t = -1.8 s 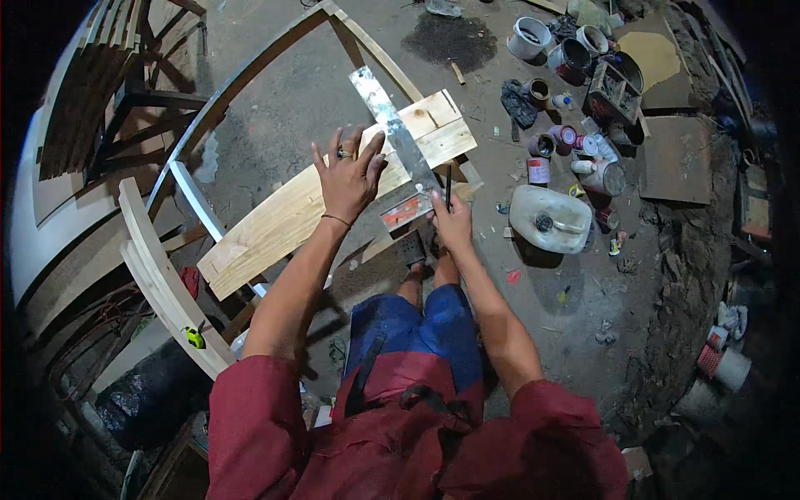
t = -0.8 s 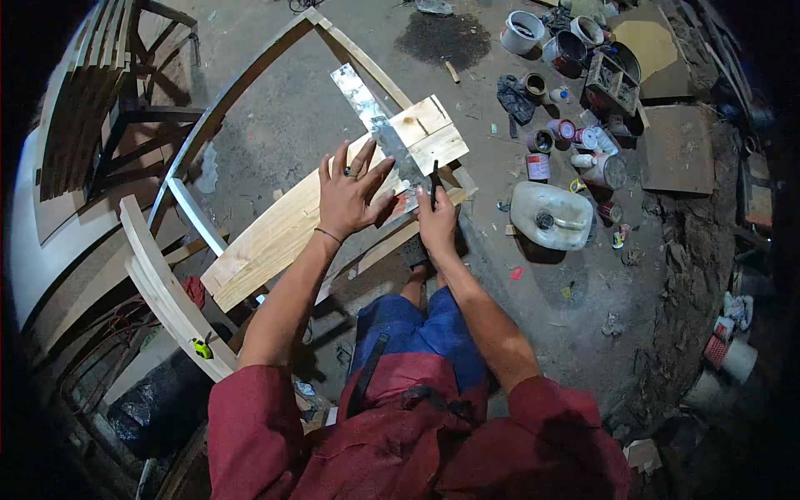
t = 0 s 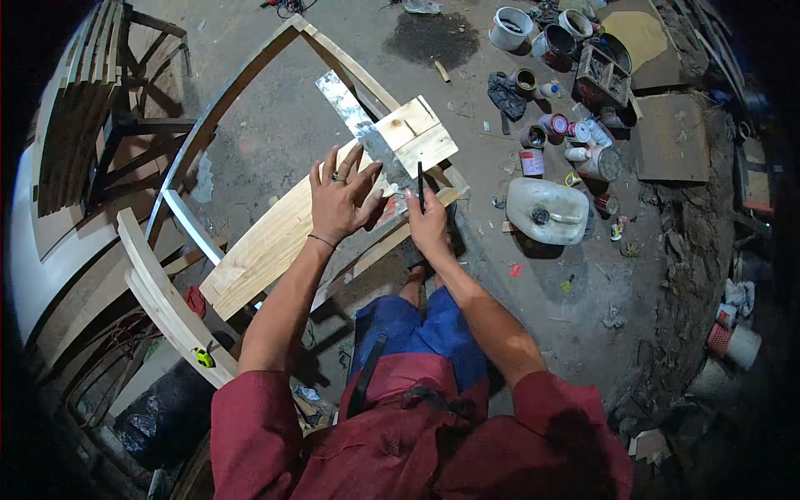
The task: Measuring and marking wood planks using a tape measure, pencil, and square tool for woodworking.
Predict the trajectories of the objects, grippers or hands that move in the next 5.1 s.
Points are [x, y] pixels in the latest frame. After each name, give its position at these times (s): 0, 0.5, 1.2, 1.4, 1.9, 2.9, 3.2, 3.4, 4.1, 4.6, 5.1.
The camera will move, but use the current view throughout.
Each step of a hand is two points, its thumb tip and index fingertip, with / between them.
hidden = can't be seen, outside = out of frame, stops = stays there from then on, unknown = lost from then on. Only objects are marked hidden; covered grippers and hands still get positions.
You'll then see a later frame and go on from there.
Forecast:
metal try square with red handle: [372, 142] [371, 142] [375, 142] [374, 141] [372, 141] [376, 143] [370, 147] [362, 152] [348, 159] stops
black pencil: [420, 185] [417, 186] [433, 134] [410, 133] [404, 135] [434, 190] [429, 193] [419, 197] [405, 206] [406, 206] [419, 177]
left hand: [379, 193]/[379, 164] [378, 191]/[378, 165] [377, 189]/[379, 164] [376, 188]/[379, 164] [376, 188]/[379, 163] [376, 186]/[380, 163] [371, 183]/[375, 166] [365, 187]/[367, 173] [358, 188]/[351, 180] [358, 188]/[352, 172] [367, 192]/[353, 172]
right hand: [406, 193]/[409, 197] [407, 193]/[410, 192] [411, 136]/[410, 130] [395, 132]/[392, 121] [392, 137]/[389, 124] [421, 192]/[422, 184] [415, 195]/[416, 188] [407, 200]/[409, 192] [393, 209]/[397, 201] [391, 209]/[396, 202] [404, 186]/[406, 183]

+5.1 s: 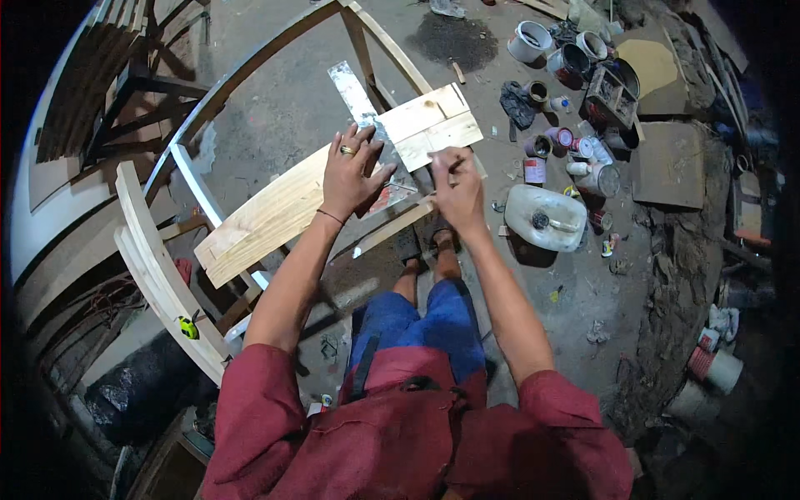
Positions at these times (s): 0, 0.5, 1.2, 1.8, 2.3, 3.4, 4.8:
metal try square with red handle: [372, 129] [375, 128] [376, 129] [304, 185] [215, 249] stops
black pencil: [446, 156] [406, 126] [456, 189] [356, 225] [264, 282] [256, 281] [255, 280]
left hand: [390, 167]/[379, 144] [393, 166]/[383, 142] [391, 165]/[380, 142] [215, 248]/[211, 239] [200, 256]/[191, 240] [213, 255]/[205, 239] [214, 255]/[203, 238]
right hand: [432, 161]/[433, 161] [393, 127]/[392, 114] [438, 191]/[439, 191] [338, 238]/[344, 227] [252, 288]/[257, 279] [243, 285]/[250, 275] [243, 287]/[251, 279]

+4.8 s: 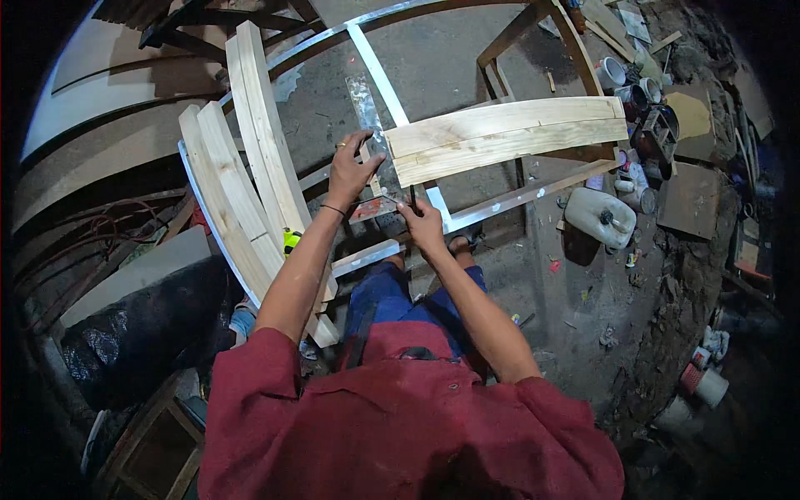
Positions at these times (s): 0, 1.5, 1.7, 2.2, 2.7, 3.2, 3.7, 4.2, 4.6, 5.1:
metal try square with red handle: [378, 147] [379, 148] [378, 149] [376, 147] [377, 147] [374, 147] [377, 145] [361, 153] [226, 208] [241, 218]
black pencil: [414, 201] [415, 202] [413, 202] [440, 159] [405, 143] [406, 147] [431, 211] [458, 227] [454, 234] [536, 213]
left hand: [381, 157]/[369, 134] [383, 157]/[372, 133] [381, 157]/[370, 133] [381, 157]/[370, 133] [383, 157]/[371, 133] [382, 158]/[370, 134] [383, 158]/[371, 134] [367, 160]/[355, 147] [235, 187]/[217, 186] [303, 176]/[274, 167]
right hand: [398, 206]/[401, 201] [398, 206]/[400, 203] [398, 206]/[399, 207] [425, 163]/[428, 160] [402, 147]/[400, 133] [401, 150]/[399, 137] [422, 211]/[420, 202] [453, 230]/[453, 221] [451, 238]/[452, 227] [522, 208]/[527, 210]

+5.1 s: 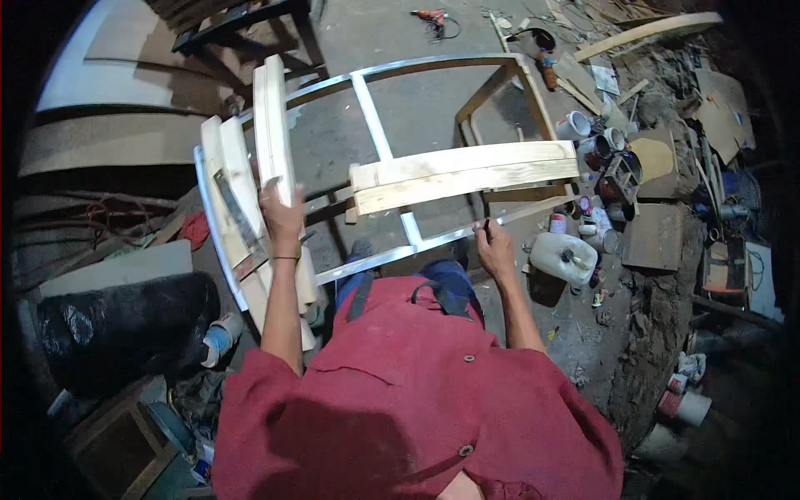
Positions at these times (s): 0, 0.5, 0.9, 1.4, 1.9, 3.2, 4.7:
metal try square with red handle: [241, 225] [241, 225] [241, 225] [241, 225] [241, 225] [241, 225] [400, 152]
black pencil: [488, 230] [585, 228] [577, 287] [568, 281] [566, 281] [572, 292] [517, 192]
curved pale wood plank: [464, 159] [477, 158] [496, 156] [468, 124] [483, 130] [499, 149] [499, 149]
curved pale wood plank: [466, 181] [482, 176] [503, 169] [502, 154] stops
left hand: [303, 190]/[281, 179] [478, 193]/[489, 148] [490, 188]/[489, 150] [465, 120]/[458, 115] [470, 159]/[478, 123] [422, 117]/[410, 115] [403, 152]/[396, 157]
right hand: [476, 226]/[480, 228] [579, 224]/[577, 229] [580, 268]/[576, 276] [573, 265]/[569, 273] [571, 264]/[567, 272] [575, 274]/[570, 279] [515, 194]/[514, 189]

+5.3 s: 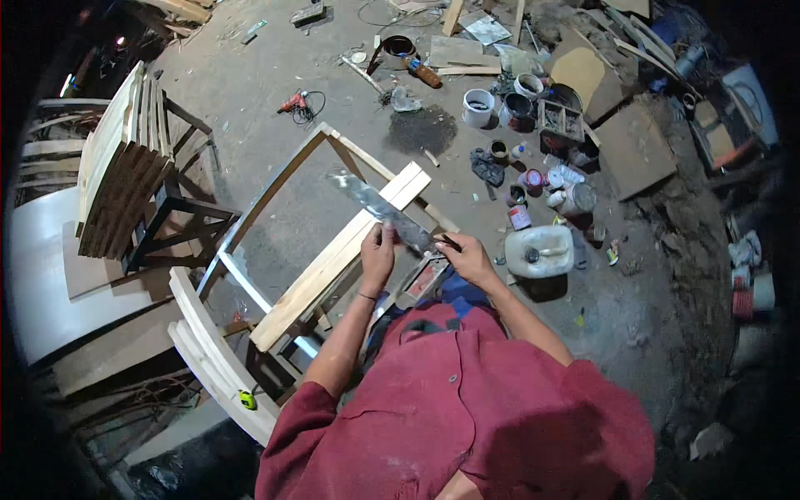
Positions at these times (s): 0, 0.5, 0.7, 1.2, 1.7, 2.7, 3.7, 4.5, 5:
metal try square with red handle: [394, 219] [436, 137] [423, 136] [416, 134] [416, 137] [383, 184] [384, 178] stops
black pencil: [450, 242] [459, 174] [444, 175] [445, 179] [444, 175] [420, 206] [414, 231] stops
curved pale wood plank: [349, 259] [358, 248] [359, 246] [359, 250] [356, 251] [349, 258] stops
left hand: [385, 223]/[387, 230] [371, 212]/[364, 212] [372, 208]/[365, 215] [373, 213]/[365, 216] [372, 210]/[363, 214] [382, 213]/[371, 192] [390, 224]/[384, 200] stops
right hand: [438, 245]/[436, 236] [451, 173]/[449, 170] [438, 175]/[437, 173] [439, 178]/[438, 173] [439, 176]/[439, 172] [405, 208]/[410, 209] [403, 224]/[403, 228] stops

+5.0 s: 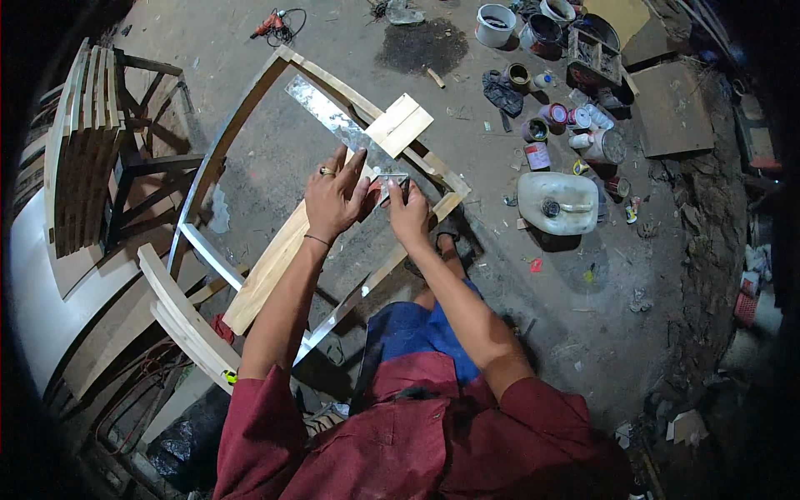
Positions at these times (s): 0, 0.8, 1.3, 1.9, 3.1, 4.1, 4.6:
metal try square with red handle: [349, 132] [348, 133] [351, 131] [350, 131] [350, 133] [331, 149] [328, 154]
black pencil: [405, 190] [404, 188] [424, 177] [395, 139] [418, 175] [399, 193] [396, 196]
left hand: [366, 181]/[363, 151] [370, 182]/[362, 152] [375, 183]/[364, 149] [375, 182]/[363, 150] [374, 182]/[362, 148] [348, 185]/[337, 168] [347, 185]/[335, 171]
right hand: [392, 182]/[393, 190] [392, 181]/[394, 189] [400, 178]/[412, 175] [390, 139]/[388, 127] [402, 173]/[406, 169] [381, 191]/[384, 186] [377, 194]/[380, 190]

